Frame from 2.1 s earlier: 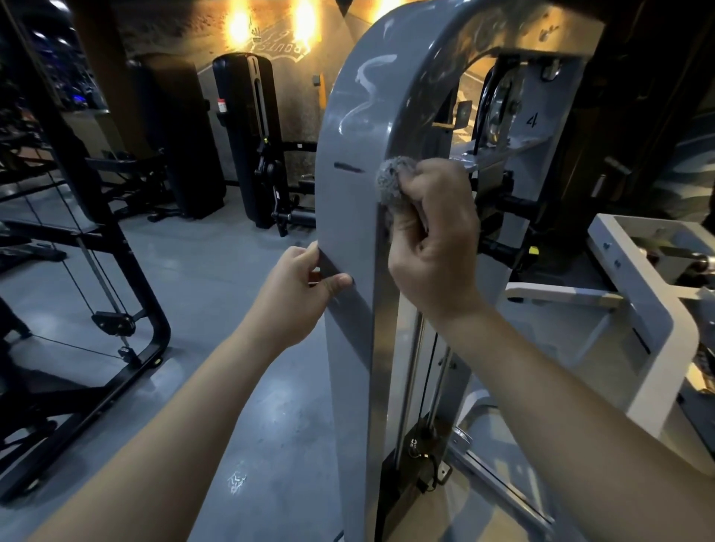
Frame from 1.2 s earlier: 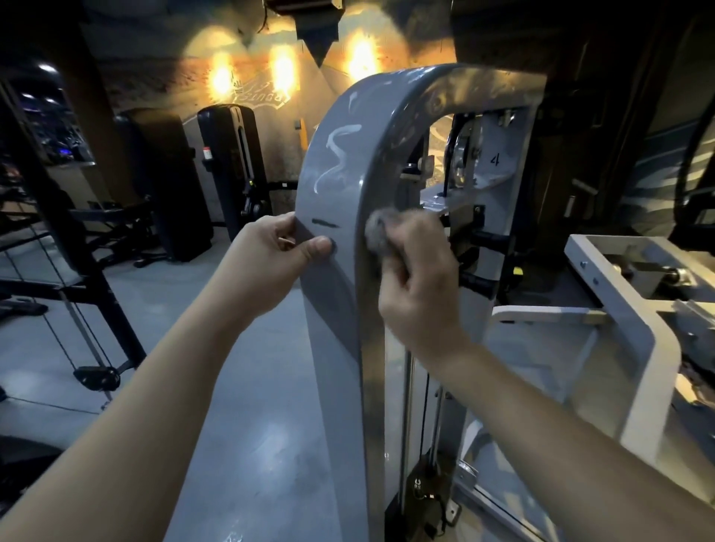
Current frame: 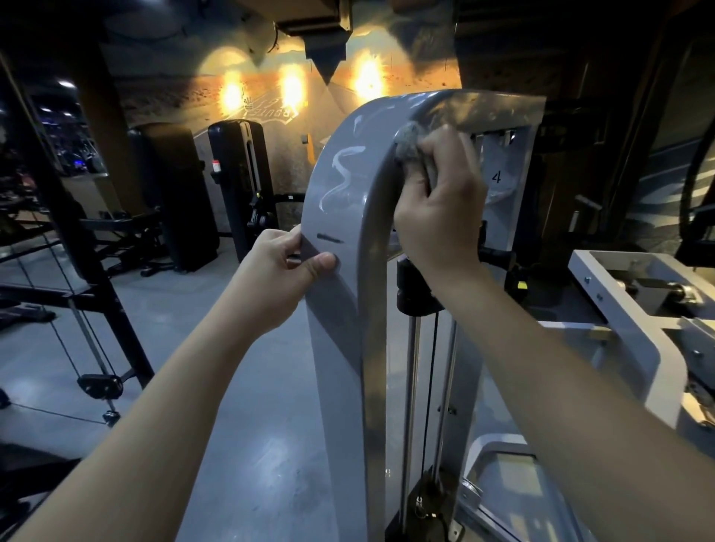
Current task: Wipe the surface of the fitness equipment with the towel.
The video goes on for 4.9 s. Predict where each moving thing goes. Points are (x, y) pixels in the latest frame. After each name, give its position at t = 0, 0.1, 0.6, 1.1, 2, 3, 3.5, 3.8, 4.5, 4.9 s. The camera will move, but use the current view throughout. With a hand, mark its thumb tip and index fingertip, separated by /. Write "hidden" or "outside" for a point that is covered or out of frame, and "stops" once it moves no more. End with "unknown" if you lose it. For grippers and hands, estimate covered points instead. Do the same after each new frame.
small gray towel: (409, 142) (381, 206) (386, 198) (434, 117) (434, 103) (429, 132) (421, 139) (445, 115) (477, 93) (487, 96)
left hand: (332, 251)/(330, 230) (331, 251)/(331, 232) (331, 251)/(330, 229) (334, 249)/(328, 234) (333, 253)/(335, 235) (385, 191)/(304, 158) (380, 190)/(307, 169) (382, 191)/(307, 171) (382, 190)/(306, 166) (381, 191)/(308, 165)
right hand: (427, 157)/(423, 170) (403, 213)/(399, 224) (408, 210)/(401, 221) (448, 136)/(439, 139) (449, 113)/(441, 122) (442, 151)/(437, 154) (433, 154)/(428, 166) (449, 133)/(443, 142) (486, 100)/(478, 116) (493, 104)/(484, 110)

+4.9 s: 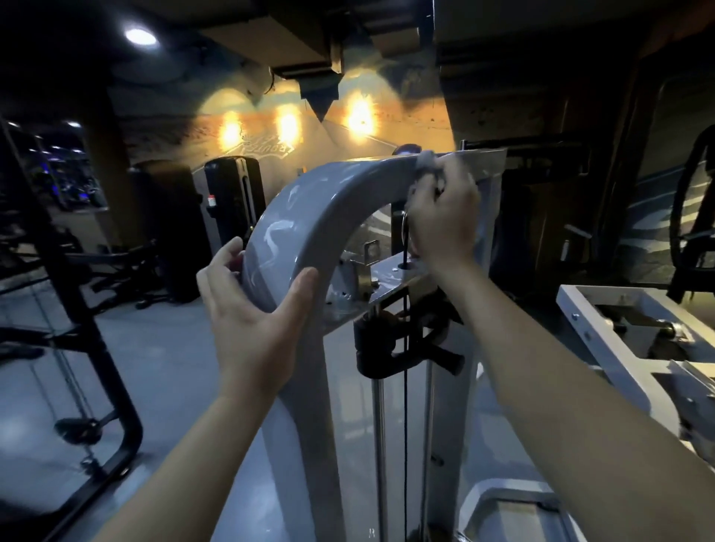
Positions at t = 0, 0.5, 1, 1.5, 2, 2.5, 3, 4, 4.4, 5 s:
small gray towel: (426, 164) (443, 166) (400, 185) (403, 182) (417, 160) (447, 168) (404, 183) (448, 174) (451, 170) (479, 156)
left hand: (303, 273)/(238, 240) (305, 274)/(242, 238) (305, 275)/(244, 239) (306, 276)/(245, 239) (305, 274)/(246, 244) (306, 274)/(249, 248) (306, 274)/(252, 256) (451, 144)/(427, 104) (430, 134)/(408, 105) (428, 135)/(405, 107)
right hand: (432, 171)/(425, 177) (451, 179)/(443, 184) (412, 206)/(404, 206) (416, 199)/(407, 199) (422, 170)/(415, 174) (454, 176)/(444, 181) (412, 200)/(404, 203) (453, 181)/(445, 195) (456, 183)/(449, 186) (485, 162)/(472, 160)

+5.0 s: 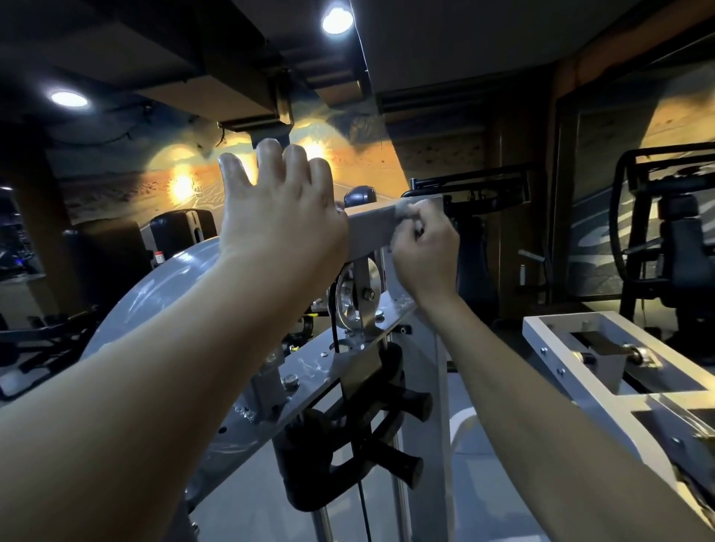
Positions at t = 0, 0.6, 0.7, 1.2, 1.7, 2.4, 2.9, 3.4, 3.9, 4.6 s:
small gray towel: (406, 211) (370, 221) (408, 206) (402, 225) (384, 234) (429, 204) (417, 225) (442, 210) (433, 205) (426, 205)
left hand: (332, 196)/(304, 164) (331, 198)/(300, 169) (331, 197)/(301, 172) (334, 198)/(304, 172) (354, 197)/(334, 155) (388, 202)/(371, 166) (391, 200)/(370, 170) (390, 201)/(371, 171) stops
right hand: (414, 216)/(398, 216) (385, 236)/(374, 237) (415, 214)/(402, 216) (405, 236)/(396, 242) (396, 249)/(393, 255) (431, 212)/(424, 216) (426, 236)/(421, 242) (449, 214)/(440, 220) (439, 216)/(433, 224) (431, 211)/(426, 214)

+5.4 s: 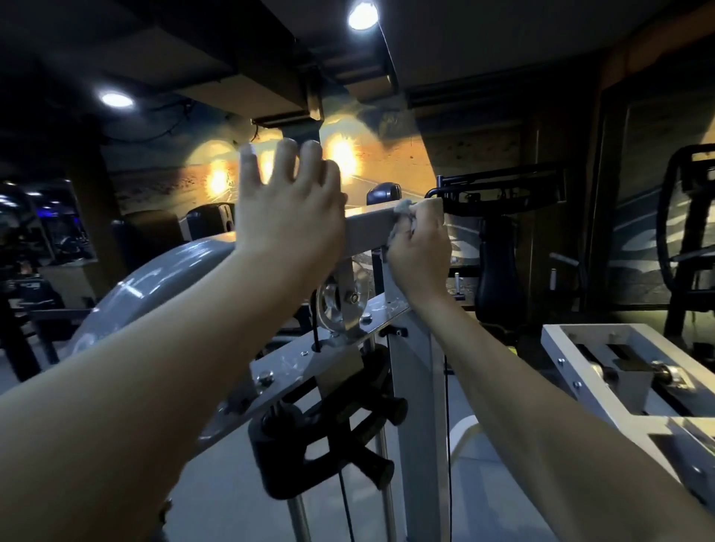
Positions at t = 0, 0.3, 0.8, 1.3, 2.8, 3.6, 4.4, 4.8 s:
small gray towel: (403, 210) (339, 226) (301, 238) (102, 395) outside outside outside outside
left hand: (341, 191)/(323, 158) (221, 207)/(190, 178) (75, 338)/(62, 323) outside outside outside outside outside
right hand: (410, 212)/(408, 223) (348, 239)/(347, 246) (305, 245)/(305, 252) (130, 394)/(114, 390) outside outside outside outside

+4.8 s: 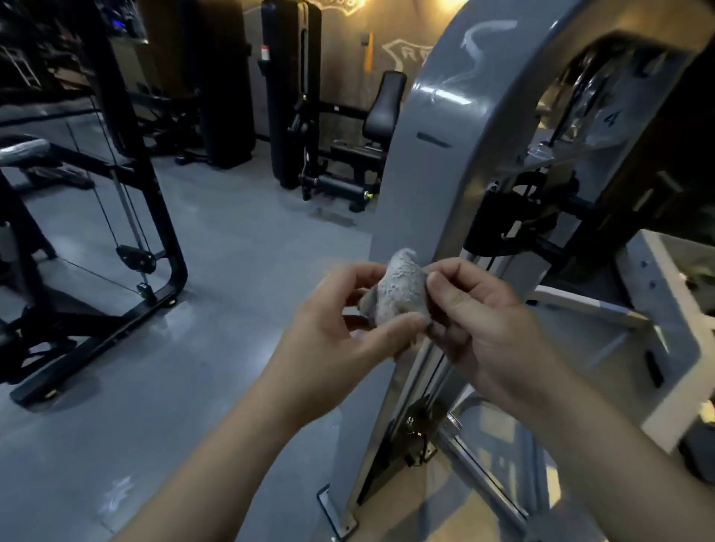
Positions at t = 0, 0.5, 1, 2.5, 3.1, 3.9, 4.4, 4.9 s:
small gray towel: (400, 291) (370, 290) (378, 222) (569, 242) (512, 169) (518, 167) (561, 168) (511, 174)
left hand: (421, 316)/(399, 285) (385, 300)/(363, 284) (375, 241)/(373, 214) (542, 226)/(539, 214) (465, 209)/(400, 154) (466, 202)/(398, 161) (483, 195)/(398, 165) (465, 205)/(399, 158)
right hand: (432, 282)/(417, 286) (405, 272)/(399, 288) (458, 271)/(455, 282) (555, 247)/(549, 198) (528, 175)/(490, 150) (529, 171)/(485, 156) (578, 180)/(552, 144) (522, 162)/(487, 150)

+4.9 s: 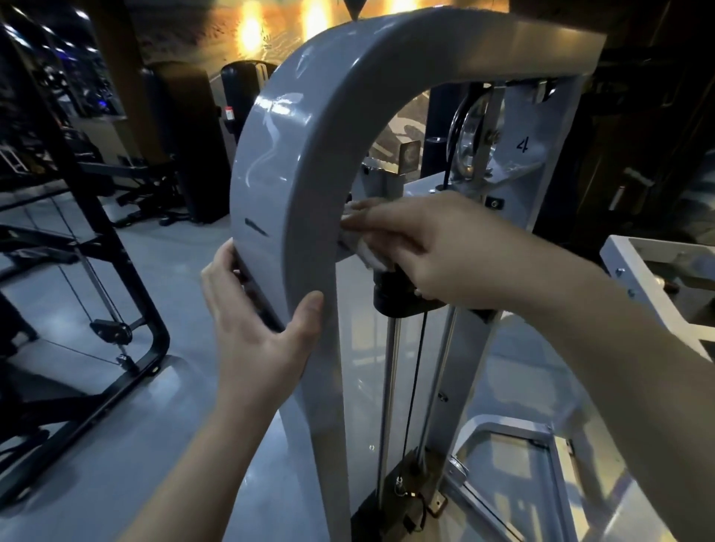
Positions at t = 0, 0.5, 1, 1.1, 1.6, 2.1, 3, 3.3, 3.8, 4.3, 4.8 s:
small gray towel: (364, 246) (356, 254) (352, 259) (351, 260) (347, 264) (353, 238) (341, 252) (376, 244) (458, 215) (407, 188) (428, 210)
left hand: (313, 291)/(250, 239) (311, 287)/(249, 246) (314, 293)/(257, 253) (310, 297)/(256, 256) (311, 299)/(258, 258) (310, 297)/(258, 257) (313, 298)/(263, 251) (316, 298)/(240, 259) (438, 296)/(438, 270) (414, 298)/(388, 229) (415, 295)/(388, 229)
right hand: (371, 232)/(333, 223) (353, 239)/(356, 268) (346, 225)/(331, 239) (341, 224)/(335, 234) (348, 238)/(337, 257) (366, 260)/(350, 232) (358, 253)/(334, 251) (407, 257)/(370, 227) (478, 221)/(454, 188) (409, 178)/(411, 195) (436, 213)/(413, 200)

